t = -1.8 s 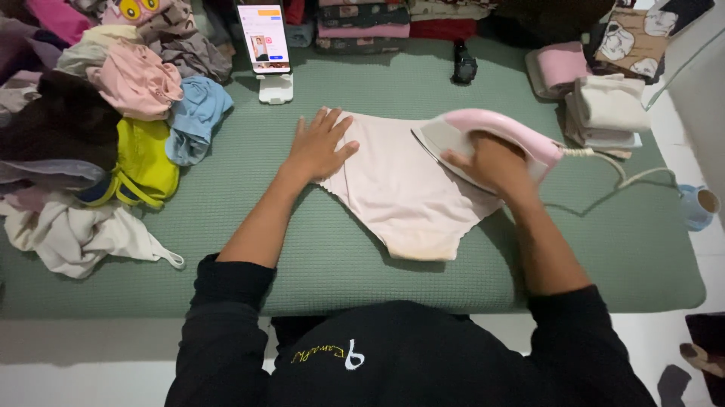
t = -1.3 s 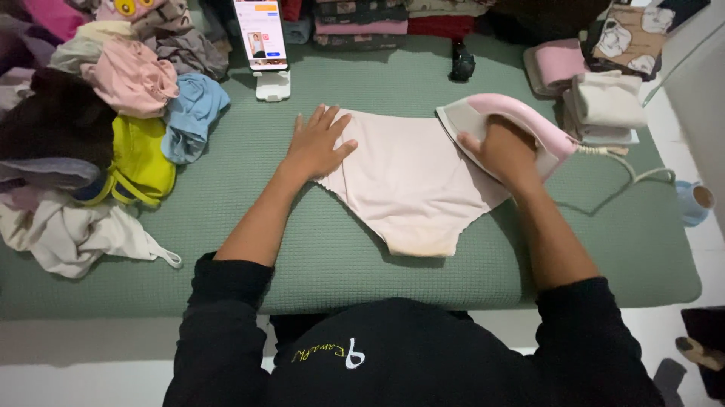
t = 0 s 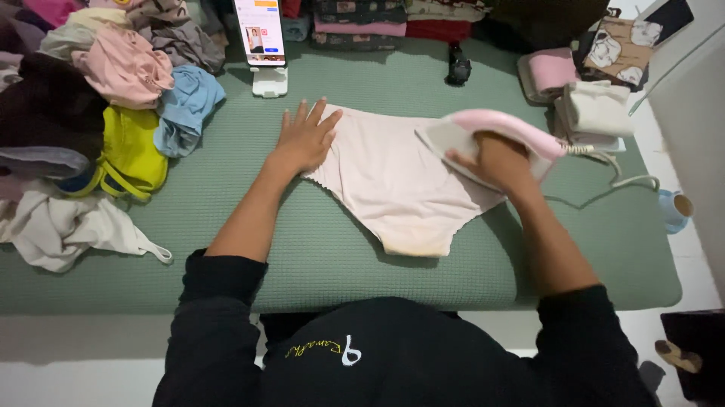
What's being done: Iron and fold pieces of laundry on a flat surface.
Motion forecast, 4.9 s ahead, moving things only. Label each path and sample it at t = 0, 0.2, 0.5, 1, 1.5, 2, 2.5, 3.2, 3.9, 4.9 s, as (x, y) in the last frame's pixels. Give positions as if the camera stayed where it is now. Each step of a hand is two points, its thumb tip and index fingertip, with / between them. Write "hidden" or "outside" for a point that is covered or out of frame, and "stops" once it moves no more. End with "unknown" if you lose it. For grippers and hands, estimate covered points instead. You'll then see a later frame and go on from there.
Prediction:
pink and white iron: (494, 149) (483, 145) (447, 147) (419, 154) (394, 159) (449, 150) (523, 160) (501, 181) (495, 184) (495, 184)
stack of folded cream clothes: (596, 113) (596, 113) (596, 113) (596, 113) (596, 113) (596, 113) (596, 113) (596, 113) (597, 108) (613, 113)
left hand: (333, 135)/(339, 111) (322, 137)/(326, 105) (321, 138)/(325, 109) (320, 136)/(328, 109) (317, 135)/(330, 111) (314, 133)/(327, 108) (314, 132)/(325, 108) (318, 131)/(329, 104) stops
right hand: (447, 157)/(473, 138) (438, 156)/(462, 139) (403, 166)/(424, 142) (380, 179)/(397, 151) (362, 189)/(379, 161) (410, 167)/(429, 138) (479, 166)/(505, 144) (470, 199)/(494, 173) (620, 108)/(632, 116) (621, 114)/(634, 125)

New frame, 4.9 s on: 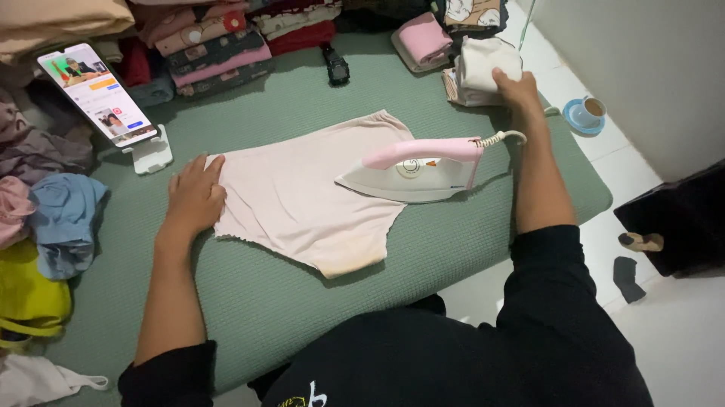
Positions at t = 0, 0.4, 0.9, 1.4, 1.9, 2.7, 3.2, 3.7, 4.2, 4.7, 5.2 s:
pink and white iron: (413, 172) (413, 172) (413, 172) (413, 172) (398, 166) (324, 196) (333, 160) (400, 135) (360, 155) (376, 154) (350, 148)
stack of folded cream clothes: (487, 70) (485, 68) (490, 60) (465, 81) stops
right hand: (493, 70)/(510, 73) (489, 68)/(492, 88) (498, 56)/(519, 59) (447, 221)/(423, 196) (362, 196)/(368, 168) (292, 239)/(297, 204) (295, 195)/(307, 161) (354, 159)/(372, 130) (318, 190)/(336, 165) (339, 184)/(352, 150) (307, 178)/(318, 144)

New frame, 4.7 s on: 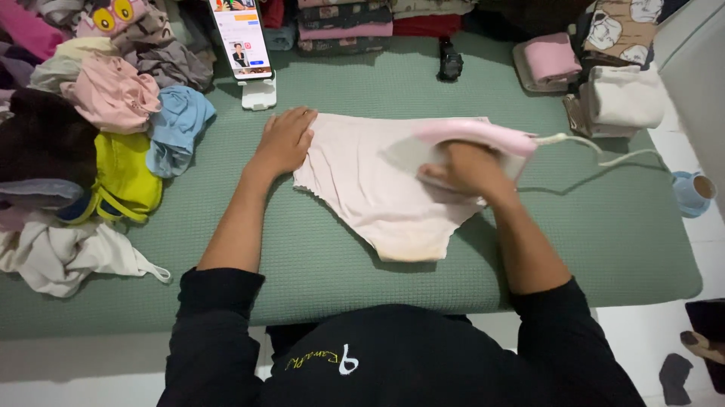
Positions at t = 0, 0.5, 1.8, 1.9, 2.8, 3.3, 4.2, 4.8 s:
pink and white iron: (464, 155) (444, 140) (407, 179) (415, 172) (415, 174) (484, 137) (478, 138) (420, 167)
right hand: (425, 169)/(448, 141) (401, 153)/(421, 124) (377, 204)/(394, 179) (379, 195)/(394, 167) (376, 195)/(395, 168) (435, 146)/(463, 124) (429, 146)/(456, 122) (378, 186)/(398, 163)

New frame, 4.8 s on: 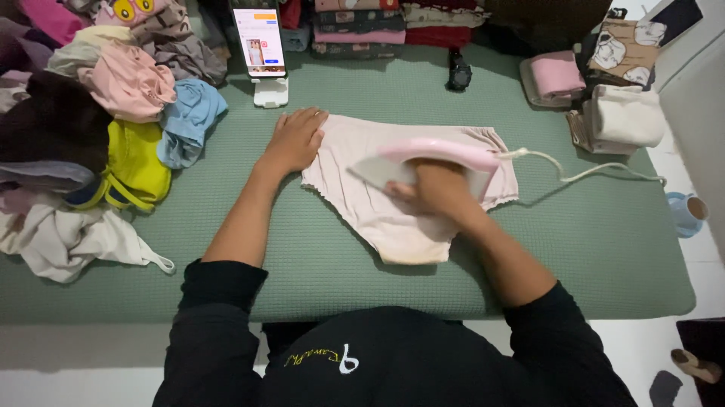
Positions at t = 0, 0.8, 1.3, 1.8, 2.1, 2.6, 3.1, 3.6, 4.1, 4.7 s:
pink and white iron: (428, 172) (423, 184) (489, 147) (426, 180) (472, 150) (459, 162) (465, 153) (439, 173) (476, 150) (415, 191)
right hand: (388, 188)/(408, 167) (385, 205)/(400, 176) (440, 154)/(469, 132) (389, 201)/(404, 172) (427, 159)/(455, 135) (414, 174)/(437, 151) (418, 164)/(443, 139) (396, 189)/(417, 167) (432, 159)/(457, 136) (380, 213)/(398, 184)

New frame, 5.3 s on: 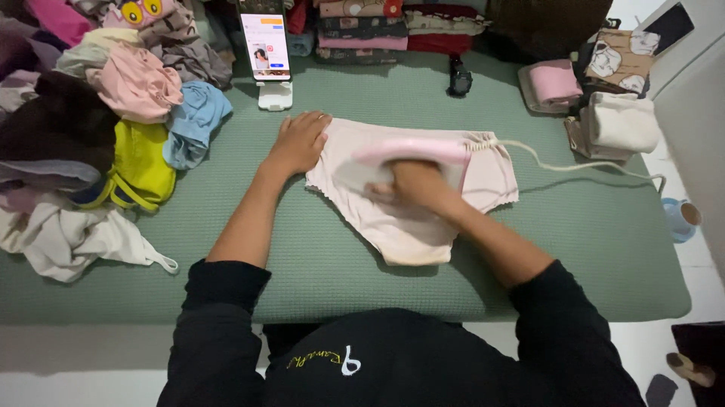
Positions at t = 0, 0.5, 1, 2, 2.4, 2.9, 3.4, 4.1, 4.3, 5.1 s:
pink and white iron: (406, 170) (455, 224) (472, 192) (394, 195) (426, 148) (466, 159) (480, 153) (431, 176) (462, 157) (446, 165)
right hand: (367, 190)/(387, 166) (414, 239)/(437, 217) (423, 200)/(448, 187) (356, 219)/(377, 187) (385, 161)/(407, 139) (418, 165)/(444, 146) (428, 167)/(452, 144) (395, 199)/(407, 166) (416, 178)/(444, 147) (401, 187)/(421, 155)

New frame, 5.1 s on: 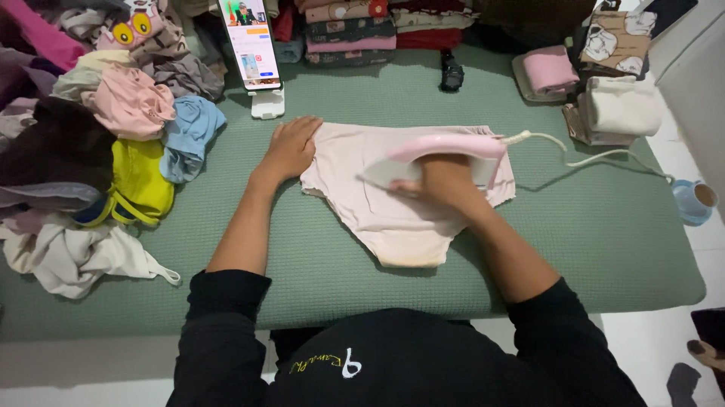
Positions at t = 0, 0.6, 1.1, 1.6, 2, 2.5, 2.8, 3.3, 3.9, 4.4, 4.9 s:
pink and white iron: (436, 165) (444, 168) (465, 148) (441, 171) (445, 158) (451, 166) (428, 174) (475, 149) (458, 156) (439, 170) (471, 149)
right hand: (392, 189)/(410, 156) (399, 189)/(417, 165) (415, 167)/(441, 140) (395, 193)/(418, 168) (398, 181)/(421, 147) (403, 188)/(424, 160) (386, 202)/(400, 167) (423, 166)/(450, 141) (408, 175)/(434, 145) (392, 193)/(413, 166) (421, 168)/(448, 138)

